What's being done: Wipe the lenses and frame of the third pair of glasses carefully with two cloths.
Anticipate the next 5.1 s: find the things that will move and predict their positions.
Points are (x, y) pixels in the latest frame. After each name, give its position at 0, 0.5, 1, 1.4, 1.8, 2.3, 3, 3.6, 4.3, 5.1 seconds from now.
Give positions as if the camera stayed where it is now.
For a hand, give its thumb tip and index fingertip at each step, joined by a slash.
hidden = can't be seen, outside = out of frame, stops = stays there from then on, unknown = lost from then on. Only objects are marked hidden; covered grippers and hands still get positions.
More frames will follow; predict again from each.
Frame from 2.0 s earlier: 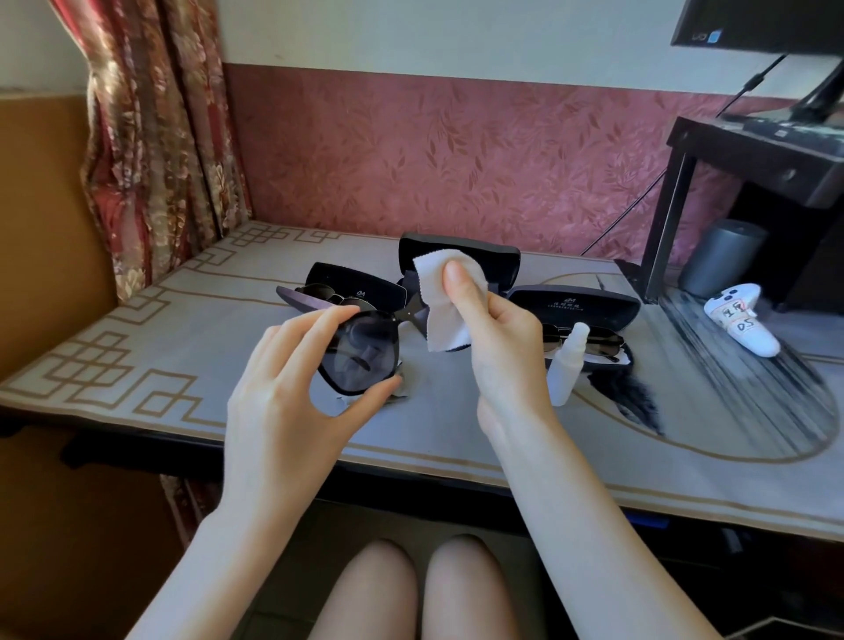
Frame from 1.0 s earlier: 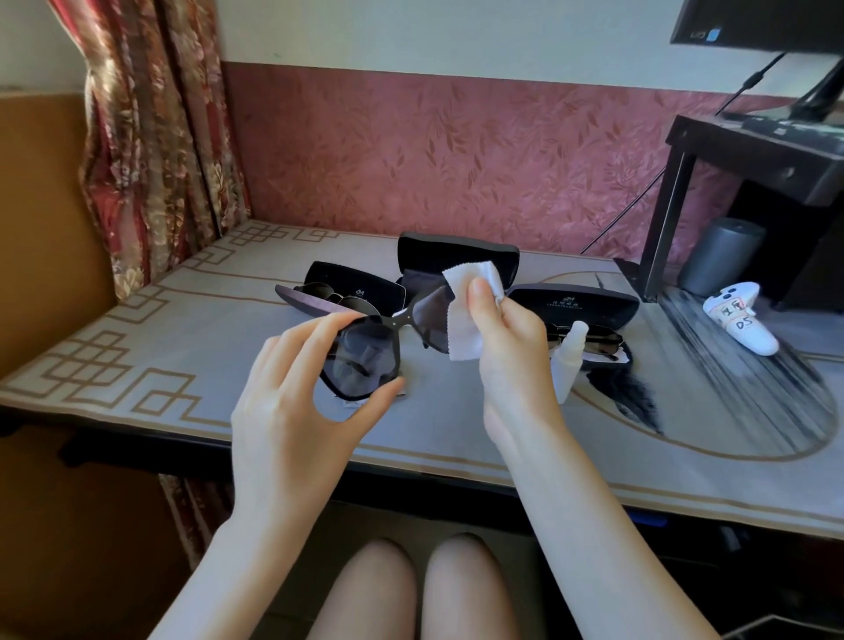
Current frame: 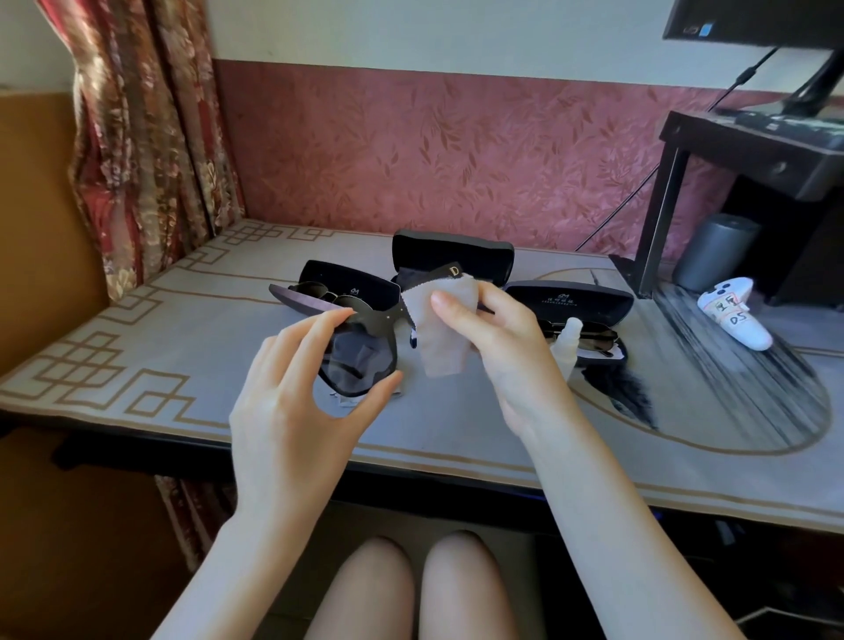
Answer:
black sunglasses with gold D logo: (397, 317) (398, 318) (401, 319) (396, 336) (404, 339) (409, 346) (394, 342) stops
white cleaning cloth: (442, 325) (445, 324) (447, 324) (446, 322) (454, 319) (437, 315) (457, 349) (438, 351) (458, 356) (437, 315)
left hand: (392, 368)/(345, 311) (397, 370)/(348, 311) (404, 373)/(357, 314) (383, 324)/(397, 324) (392, 337)/(406, 345) (399, 349)/(409, 355) (385, 338)/(394, 329) (388, 347)/(398, 340) stops
right hand: (438, 296)/(430, 299) (441, 292)/(432, 310) (443, 299)/(427, 302) (446, 288)/(422, 304) (449, 286)/(420, 295) (408, 267)/(417, 310) (436, 309)/(419, 315) (402, 338)/(408, 329) (420, 347)/(428, 331) (401, 281)/(405, 287)

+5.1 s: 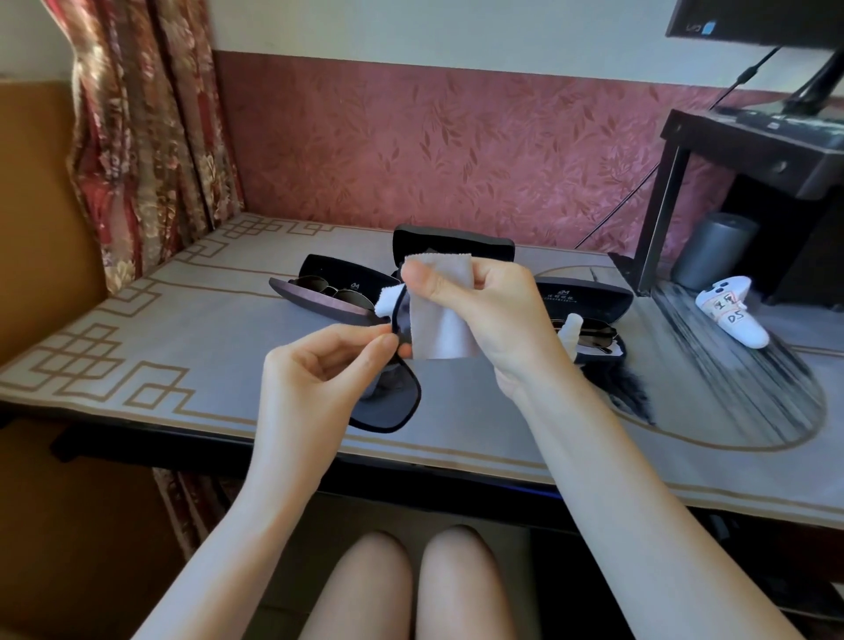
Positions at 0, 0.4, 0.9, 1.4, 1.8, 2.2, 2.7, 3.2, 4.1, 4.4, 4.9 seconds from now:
black sunglasses with gold D logo: (400, 338) (389, 334) (387, 330) (390, 332) (392, 329) (398, 330) (389, 321) (390, 326) (414, 337) (411, 337) (398, 347)
white cleaning cloth: (440, 307) (462, 332) (450, 371) (453, 384) (450, 379) (432, 418) (432, 418) (439, 380) (419, 391) (422, 395) (420, 400)
left hand: (391, 342)/(403, 333) (376, 330)/(389, 326) (374, 326)/(387, 324) (380, 334)/(388, 322) (381, 333)/(390, 321) (386, 334)/(392, 318) (377, 320)/(382, 307) (379, 327)/(380, 312) (402, 341)/(404, 321) (396, 344)/(405, 316) (380, 358)/(411, 358)
right hand: (404, 275)/(408, 280) (463, 262)/(464, 342) (454, 320)/(401, 344) (439, 349)/(420, 344) (474, 352)/(463, 353) (471, 344)/(438, 367) (404, 459)/(408, 391) (446, 359)/(453, 375) (399, 366)/(396, 370) (414, 370)/(395, 374) (409, 375)/(399, 377)

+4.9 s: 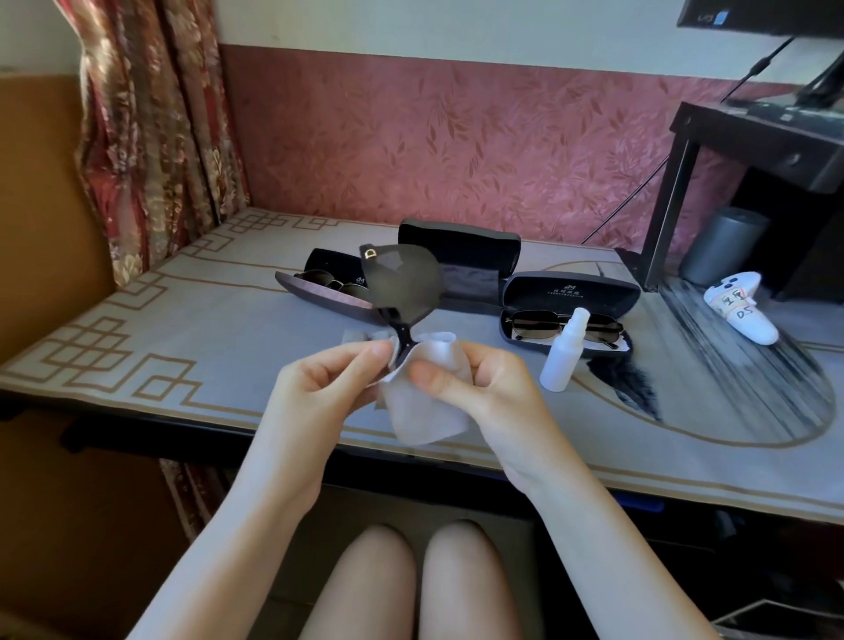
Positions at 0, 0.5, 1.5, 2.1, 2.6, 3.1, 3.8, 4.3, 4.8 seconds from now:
white cleaning cloth: (426, 392) (433, 394) (428, 387) (433, 385) (436, 397) (430, 390) (420, 382) (435, 403) (426, 414)
left hand: (386, 350)/(416, 350) (389, 360)/(408, 371) (413, 347)/(442, 351) (403, 330)/(446, 365) (402, 342)/(443, 340) (381, 358)/(404, 335) (388, 345)/(434, 387) (393, 355)/(428, 344) (400, 341)/(436, 326)
right hand: (415, 367)/(404, 370) (428, 370)/(411, 375) (426, 349)/(395, 362) (419, 356)/(403, 361) (421, 368)/(405, 366) (428, 369)/(413, 365) (403, 350)/(405, 378) (430, 368)/(403, 368) (394, 422)/(402, 376)

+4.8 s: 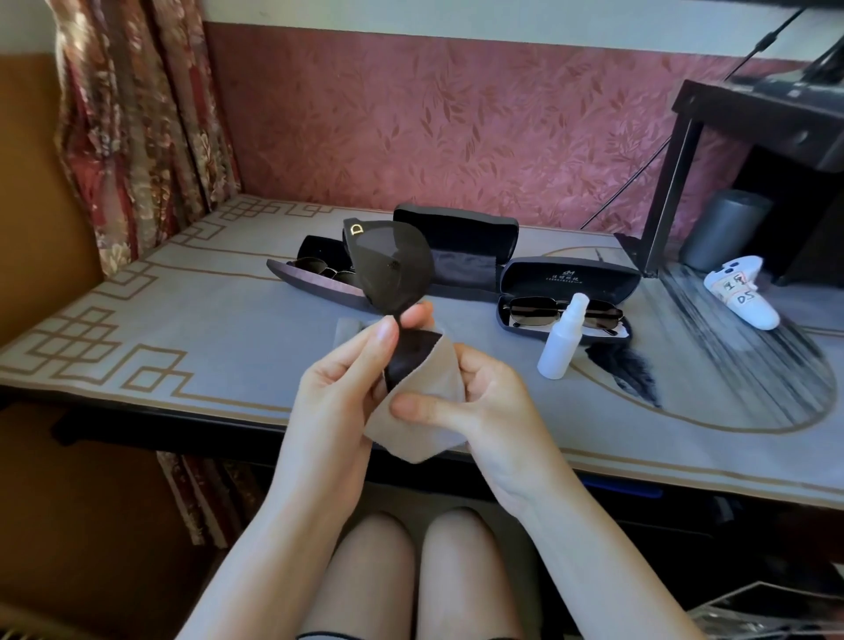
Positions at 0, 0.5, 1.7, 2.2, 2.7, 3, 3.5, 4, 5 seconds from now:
white cleaning cloth: (421, 402) (422, 370) (442, 385) (429, 397) (431, 378) (448, 356) (451, 404) (432, 398) (472, 380)
left hand: (392, 328)/(431, 312) (399, 331)/(444, 326) (399, 322)/(438, 313) (387, 327)/(410, 323) (398, 346)/(428, 337) (396, 335)/(432, 328) (385, 322)/(417, 311) (398, 329)/(427, 317) (394, 333)/(421, 333)
right hand: (388, 411)/(397, 364) (408, 336)/(389, 338) (424, 368)/(415, 353) (402, 415)/(399, 363) (418, 356)/(406, 343) (453, 321)/(422, 357) (422, 403)/(422, 356) (399, 420)/(419, 360) (469, 359)/(445, 371)

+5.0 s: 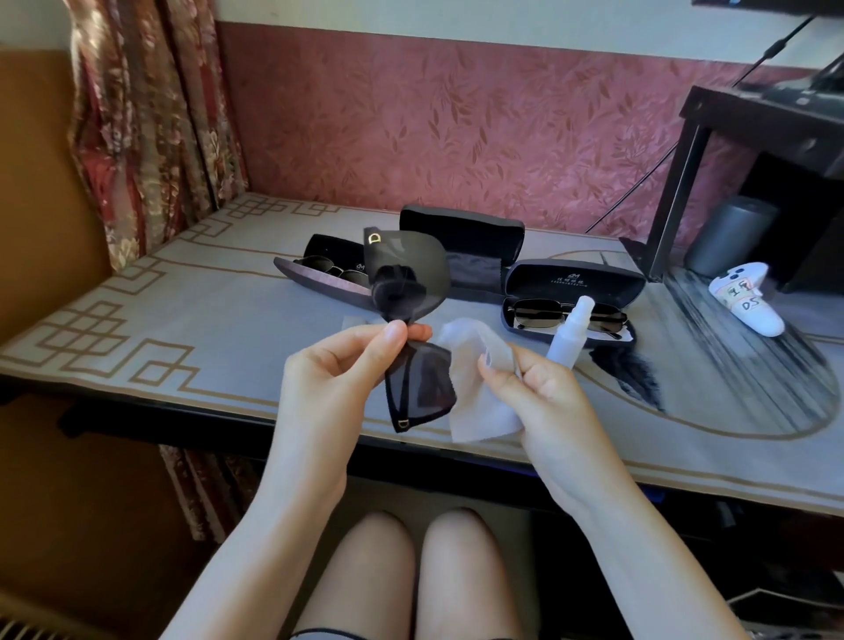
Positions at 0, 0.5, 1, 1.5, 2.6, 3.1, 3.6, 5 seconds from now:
black sunglasses with gold D logo: (406, 331) (412, 339) (422, 324) (422, 322) (433, 317) (426, 317) (432, 309) (415, 309)
white cleaning cloth: (477, 380) (487, 220) (449, 300) (468, 311) (491, 317) (521, 274) (495, 355) (495, 369)
left hand: (402, 332)/(428, 332) (417, 333)/(420, 361) (417, 327)/(421, 340) (440, 333)/(432, 324) (409, 355)/(403, 278) (404, 359)/(392, 283) (414, 356)/(387, 287) (403, 354)/(375, 286)
right hand: (475, 360)/(451, 371) (487, 197)/(496, 225) (457, 266)/(442, 325) (440, 333)/(434, 329) (480, 348)/(454, 318) (531, 245)/(500, 264) (514, 308)/(497, 372) (499, 359)/(496, 376)

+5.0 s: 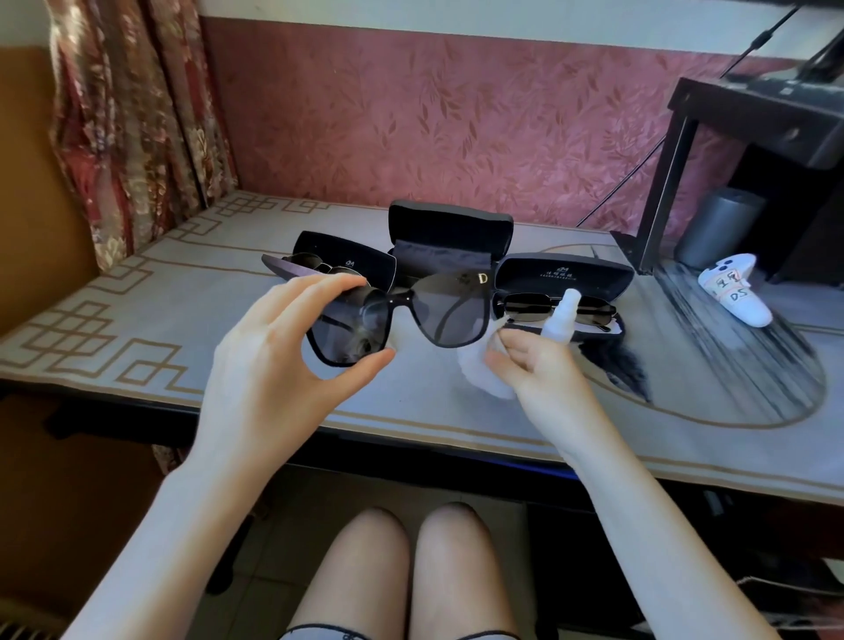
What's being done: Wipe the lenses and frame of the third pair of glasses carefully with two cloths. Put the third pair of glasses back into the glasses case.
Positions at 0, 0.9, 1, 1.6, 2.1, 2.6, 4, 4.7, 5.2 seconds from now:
black sunglasses with gold D logo: (400, 303) (407, 311) (408, 312) (408, 310) (406, 321) (408, 327) (439, 225) (435, 248) (433, 260)
white cleaning cloth: (484, 363) (460, 384) stops
left hand: (387, 349)/(359, 281) (396, 358)/(370, 283) (396, 359)/(370, 282) (386, 351)/(346, 258) (393, 362)/(359, 274) (394, 376)/(371, 292) (388, 283)/(370, 224) (355, 287)/(347, 243) (353, 290)/(349, 254)
right hand: (487, 353)/(485, 370) (505, 288)/(482, 280) (508, 290)/(479, 282) (502, 298)/(475, 291) (503, 314)/(476, 305) (503, 310)/(475, 307) (454, 226)/(448, 222) (454, 244)/(446, 240) (448, 262)/(442, 252)

